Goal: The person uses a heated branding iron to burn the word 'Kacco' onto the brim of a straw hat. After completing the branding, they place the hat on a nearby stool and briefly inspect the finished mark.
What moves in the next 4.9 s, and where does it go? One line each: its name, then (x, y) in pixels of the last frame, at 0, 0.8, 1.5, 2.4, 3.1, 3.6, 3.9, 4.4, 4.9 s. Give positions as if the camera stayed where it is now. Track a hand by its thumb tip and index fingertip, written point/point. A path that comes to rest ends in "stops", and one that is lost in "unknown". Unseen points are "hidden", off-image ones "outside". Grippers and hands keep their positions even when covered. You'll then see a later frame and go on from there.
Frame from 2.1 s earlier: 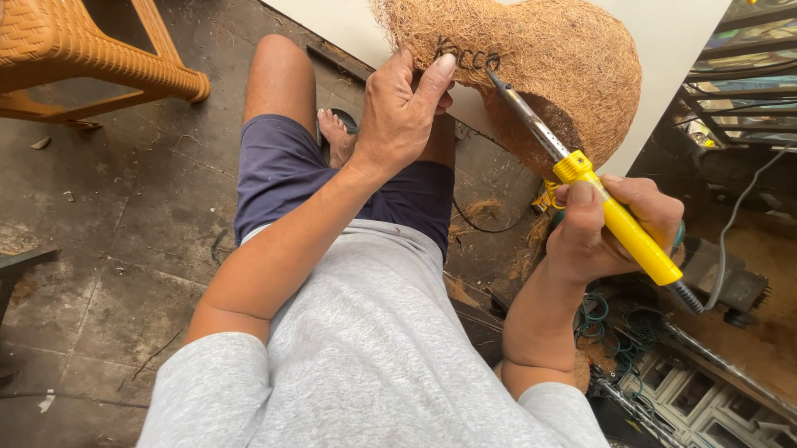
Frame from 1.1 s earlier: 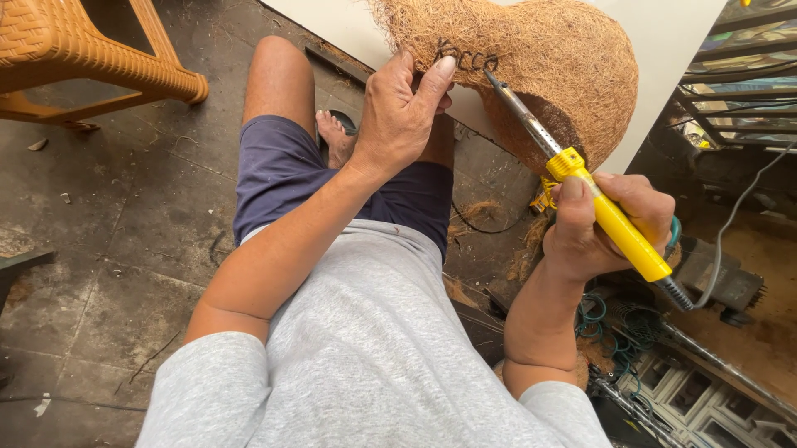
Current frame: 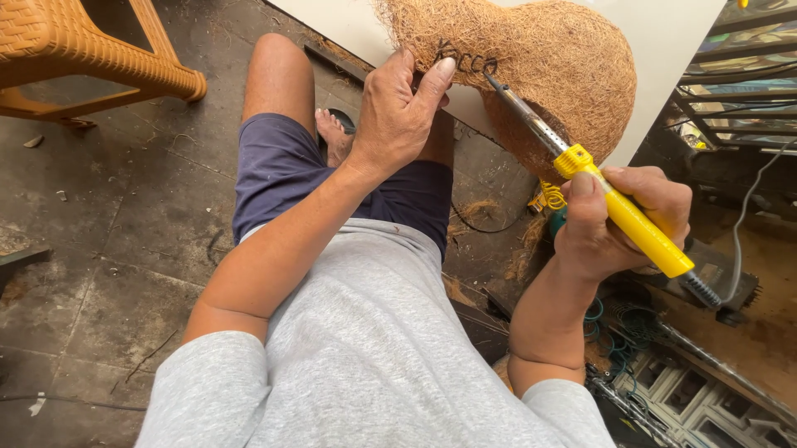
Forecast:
brown straw-fiber cap: (534, 66) (531, 68) (531, 69) (528, 68) (529, 66) (528, 65) (527, 67) (522, 72) (516, 66)
yellow-handled branding iron: (577, 164) (601, 139) (610, 128) (622, 121) (627, 125) (613, 132) (609, 131) (701, 135) (623, 167)
left hand: (447, 64)/(409, 97) (442, 59)/(402, 90) (443, 58)/(413, 89) (438, 56)/(407, 86) (436, 58)/(397, 89) (434, 65)/(385, 88) (428, 68)/(384, 90) (421, 88)/(372, 106) (412, 84)/(378, 116)
right hand: (588, 174)/(619, 181) (616, 144)/(645, 144) (624, 132)/(652, 129) (642, 123)/(672, 118) (644, 129)/(673, 126) (633, 142)/(659, 137) (631, 140)/(654, 137) (732, 151)/(734, 147) (642, 178)/(665, 182)

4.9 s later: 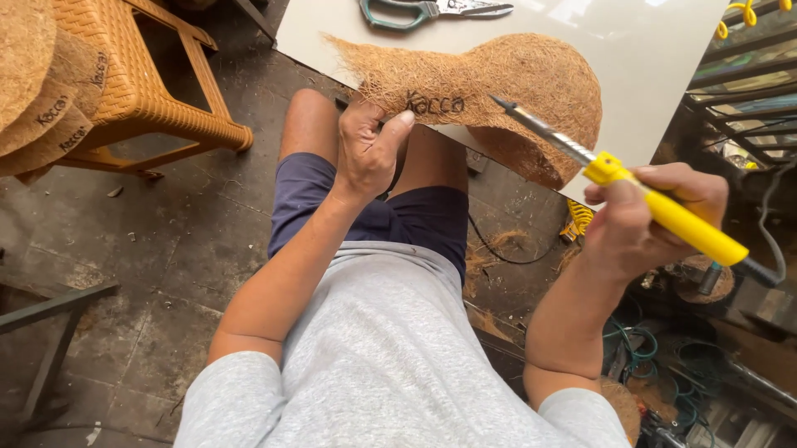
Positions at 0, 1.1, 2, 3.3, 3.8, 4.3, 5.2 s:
yellow-handled branding iron: (606, 171) (573, 166) (556, 173) stops
left hand: (409, 114)/(382, 142) (411, 114)/(420, 100) (411, 114)/(419, 110) (414, 115)/(421, 105) (413, 114)/(421, 100) (412, 114)/(419, 105) (414, 114)/(418, 114)
right hand: (626, 179)/(649, 181) (586, 173)/(614, 178) (564, 184)/(595, 190) stops

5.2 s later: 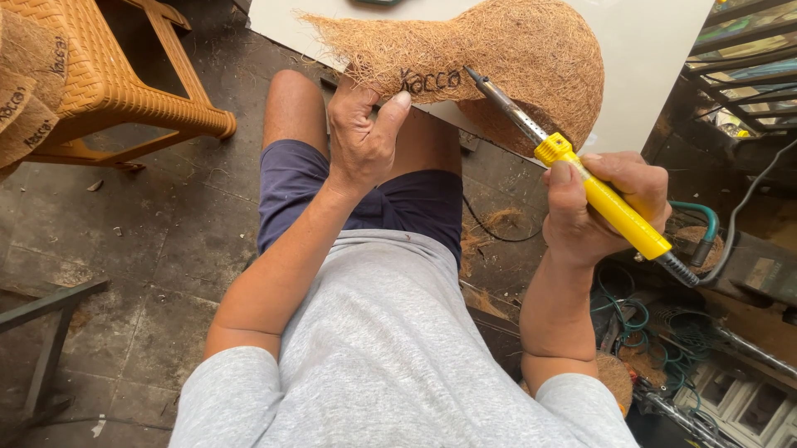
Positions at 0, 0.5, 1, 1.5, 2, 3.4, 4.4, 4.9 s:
left hand: (403, 95)/(407, 94) (404, 97)/(413, 88) (403, 96)/(410, 92) (405, 98)/(409, 94) (407, 101)/(409, 102) (408, 103)/(410, 108) (408, 102)/(411, 99) (407, 102)/(404, 112)

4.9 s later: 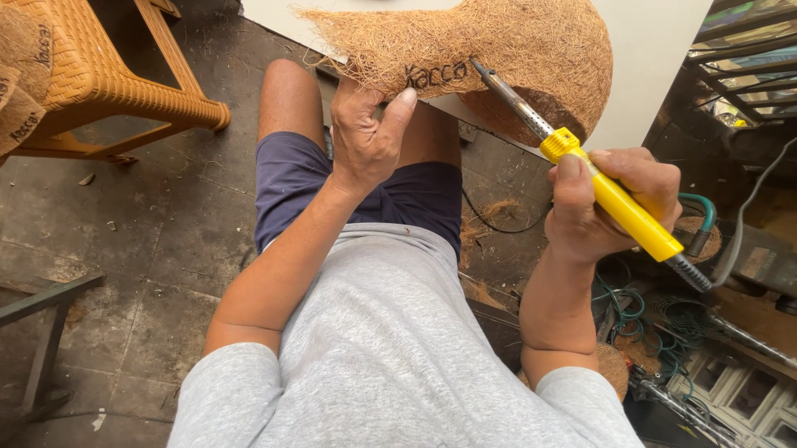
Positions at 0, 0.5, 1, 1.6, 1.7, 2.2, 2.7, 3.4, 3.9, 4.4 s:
brown straw-fiber cap: (498, 47) (481, 32) (436, 34) (442, 38) stops
yellow-handled branding iron: (562, 147) (621, 157) (571, 152) (548, 142) stops
left hand: (407, 93)/(404, 102) (399, 79)/(400, 58) (411, 116)/(399, 87) (420, 122)/(413, 95) (421, 122)/(415, 97) (419, 119)/(414, 100) (421, 122)/(415, 101) (422, 124)/(418, 101) stops
right hand: (578, 157)/(608, 164) (646, 173)/(681, 171) (584, 167)/(618, 167) (549, 155)/(585, 156) (548, 155)/(586, 155) (549, 151)/(583, 149) stops

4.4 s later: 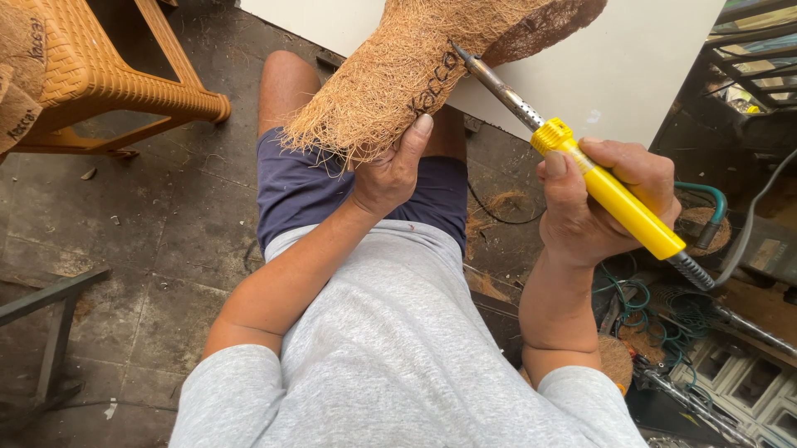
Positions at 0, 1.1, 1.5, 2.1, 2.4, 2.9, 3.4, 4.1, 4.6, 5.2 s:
brown straw-fiber cap: (448, 35) (450, 36) (449, 35) (448, 11) stops
yellow-handled branding iron: (554, 139) (555, 140) (553, 141) (616, 173) (600, 149) (543, 127) (541, 123) (533, 124) (530, 127) (536, 123)
left hand: (427, 122)/(425, 99) (429, 125)/(429, 101) (427, 126)/(428, 102) (376, 85)/(374, 65) (375, 75)/(373, 68) (371, 74)/(376, 67) (368, 77)/(375, 70) (382, 85)/(379, 75) stops
right hand: (563, 152)/(595, 150) (566, 149)/(595, 150) (560, 151)/(595, 151) (642, 184)/(666, 177) (618, 161)/(652, 156) (555, 144)/(583, 134) (551, 140)/(580, 132) (540, 138)/(569, 131) (542, 140)/(570, 133) (549, 143)/(581, 130)

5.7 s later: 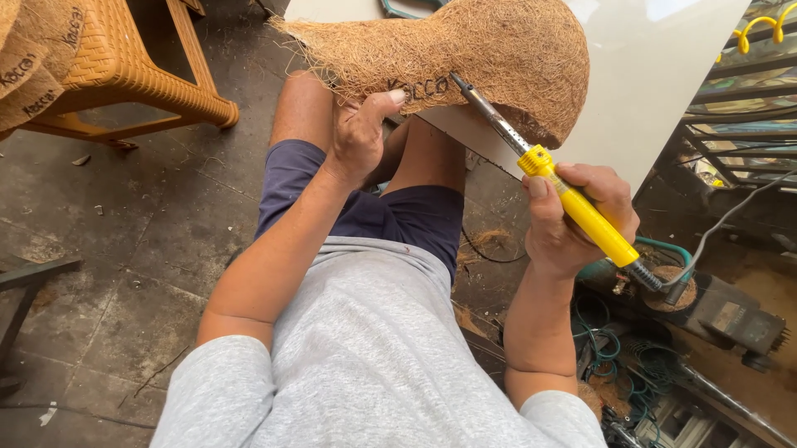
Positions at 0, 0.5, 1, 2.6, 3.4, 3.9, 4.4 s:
brown straw-fiber cap: (472, 57) (471, 56) (472, 55) (486, 61) (567, 7) (587, 52) (575, 93)
yellow-handled branding iron: (538, 163) (536, 161) (540, 165) (735, 188) (744, 105) (750, 50) (717, 90)
left hand: (402, 105)/(404, 107) (401, 110)/(403, 99) (397, 106)/(401, 96) (440, 94)/(452, 89) outside (511, 74)/(517, 76) (492, 138)/(491, 141)
right hand: (546, 176)/(572, 174) (541, 170)/(569, 170) (541, 176)/(569, 175) (751, 223)/(720, 213) unknown

